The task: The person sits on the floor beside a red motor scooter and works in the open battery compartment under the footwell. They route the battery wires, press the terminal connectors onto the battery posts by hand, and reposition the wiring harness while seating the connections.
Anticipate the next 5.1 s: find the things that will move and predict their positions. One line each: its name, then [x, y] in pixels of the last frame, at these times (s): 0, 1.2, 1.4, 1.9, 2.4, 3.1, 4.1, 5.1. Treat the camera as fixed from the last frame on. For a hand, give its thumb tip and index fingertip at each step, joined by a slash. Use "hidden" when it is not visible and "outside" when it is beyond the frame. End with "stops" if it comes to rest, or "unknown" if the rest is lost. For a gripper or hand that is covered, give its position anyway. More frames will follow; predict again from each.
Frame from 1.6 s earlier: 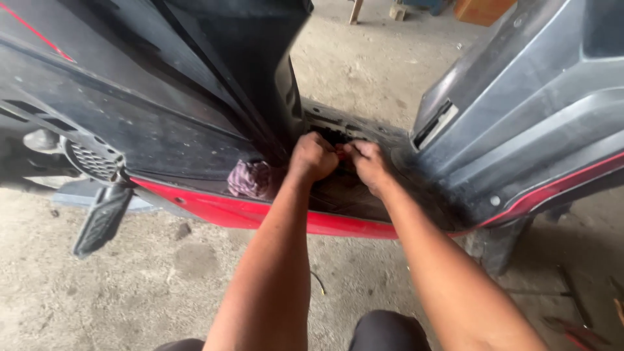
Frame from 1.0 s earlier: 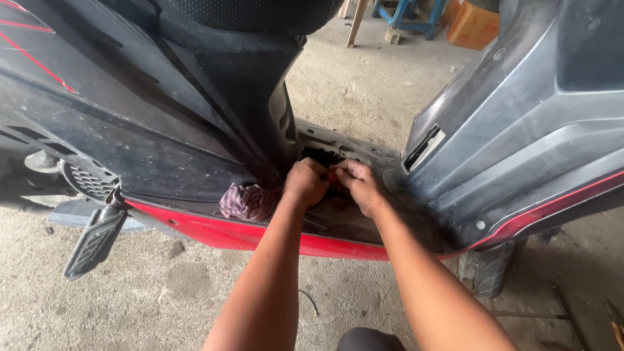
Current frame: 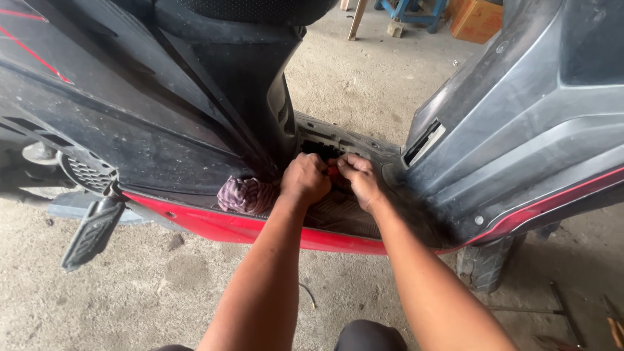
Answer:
left hand: [326, 174]/[321, 170] [329, 175]/[326, 168] [328, 175]/[327, 166] [327, 173]/[327, 166] [326, 166]/[319, 164] [330, 164]/[323, 165] [319, 152]/[318, 153] [318, 157]/[321, 156]
right hand: [339, 162]/[331, 165] [336, 162]/[331, 163] [336, 162]/[330, 163] [335, 166]/[330, 161] [334, 168]/[332, 160] [335, 171]/[333, 159] [336, 171]/[329, 157] [328, 171]/[319, 158]

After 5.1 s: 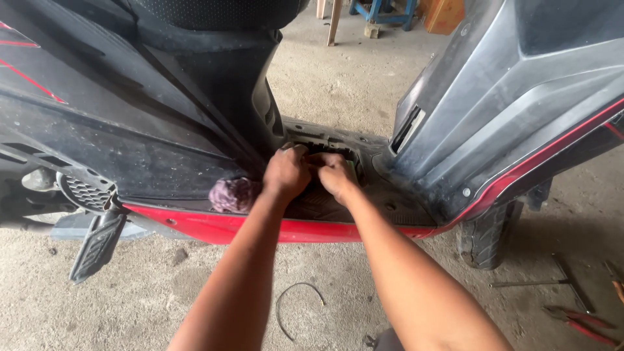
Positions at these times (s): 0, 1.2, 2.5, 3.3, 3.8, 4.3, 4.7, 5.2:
red rubber terminal cap: hidden [297, 171] [299, 172] [283, 169] [284, 165] [287, 166] [297, 168] [302, 164]
crumpled purple rag: [234, 195] [234, 195] [234, 195] [234, 195] [194, 220] [241, 348] stops
left hand: [303, 154]/[306, 153] [290, 171]/[296, 168] [290, 172]/[295, 167] [278, 169]/[281, 165] [281, 169]/[286, 156] [282, 170]/[287, 160] [295, 172]/[298, 165] [302, 165]/[290, 154]
right hand: [316, 167]/[306, 156] [304, 172]/[296, 170] [305, 175]/[296, 170] [302, 172]/[296, 169] [297, 172]/[293, 170] [311, 177]/[304, 144] [301, 172]/[298, 159] [314, 159]/[312, 154]

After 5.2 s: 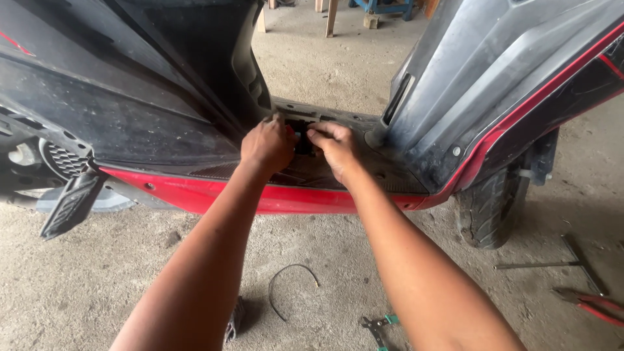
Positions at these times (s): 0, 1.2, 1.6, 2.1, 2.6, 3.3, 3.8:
red rubber terminal cap: [296, 137] hidden [315, 142] [315, 147] [314, 146] [358, 214] [371, 243]
left hand: [296, 137]/[284, 127] [297, 139]/[302, 136] [298, 133]/[297, 134] [304, 144]/[307, 135] stops
right hand: [309, 133]/[307, 128] [312, 133]/[310, 130] [312, 145]/[311, 132] [308, 148]/[308, 140] [316, 155]/[313, 144] [357, 230]/[358, 226] [366, 250]/[365, 244]

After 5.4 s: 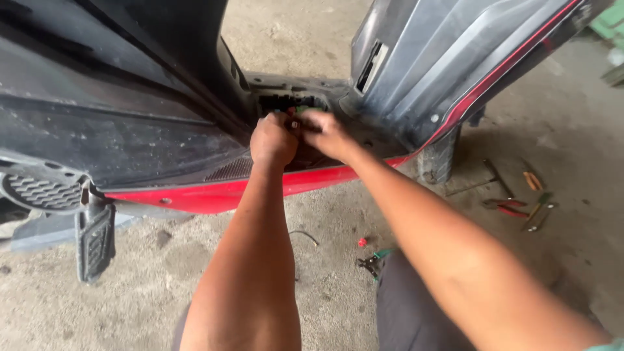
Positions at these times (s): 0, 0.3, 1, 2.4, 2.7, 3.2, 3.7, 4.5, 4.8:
battery cable with ring terminal: [294, 125] [295, 122] [273, 117] [286, 114] [293, 116] [284, 110] [281, 106] stops
left hand: [295, 123]/[293, 122] [297, 120]/[293, 120] [282, 117]/[282, 125] [288, 112]/[278, 115] [295, 112]/[289, 116] [288, 111]/[281, 112] [285, 104]/[277, 106] stops
right hand: [300, 136]/[294, 118] [424, 204]/[412, 210] [404, 206]/[402, 210] [284, 115]/[285, 105] [295, 120]/[293, 104] [290, 113]/[285, 106] [283, 111]/[280, 106] [284, 103]/[282, 99] [285, 107]/[283, 100]

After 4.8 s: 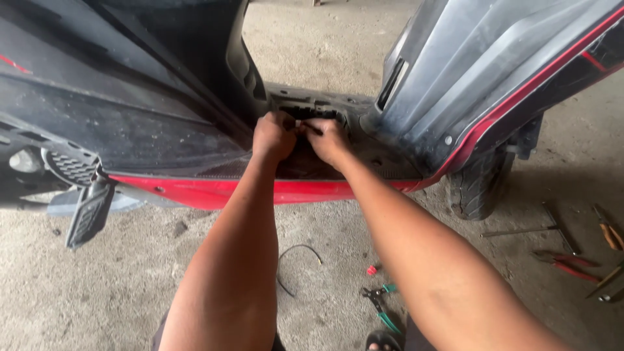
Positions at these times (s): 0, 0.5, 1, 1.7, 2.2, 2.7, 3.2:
battery cable with ring terminal: [299, 125] [300, 129] [300, 127] [304, 136] stops
left hand: [303, 126]/[293, 121] [300, 127]/[293, 127] [299, 132]/[295, 127] [304, 140]/[296, 133] [303, 142]/[296, 134] stops
right hand: [302, 127]/[302, 121] [304, 132]/[303, 130] [306, 135]/[303, 128] [311, 141]/[303, 130] [306, 136]/[303, 136] [311, 135]/[306, 135] [307, 142]/[301, 134]

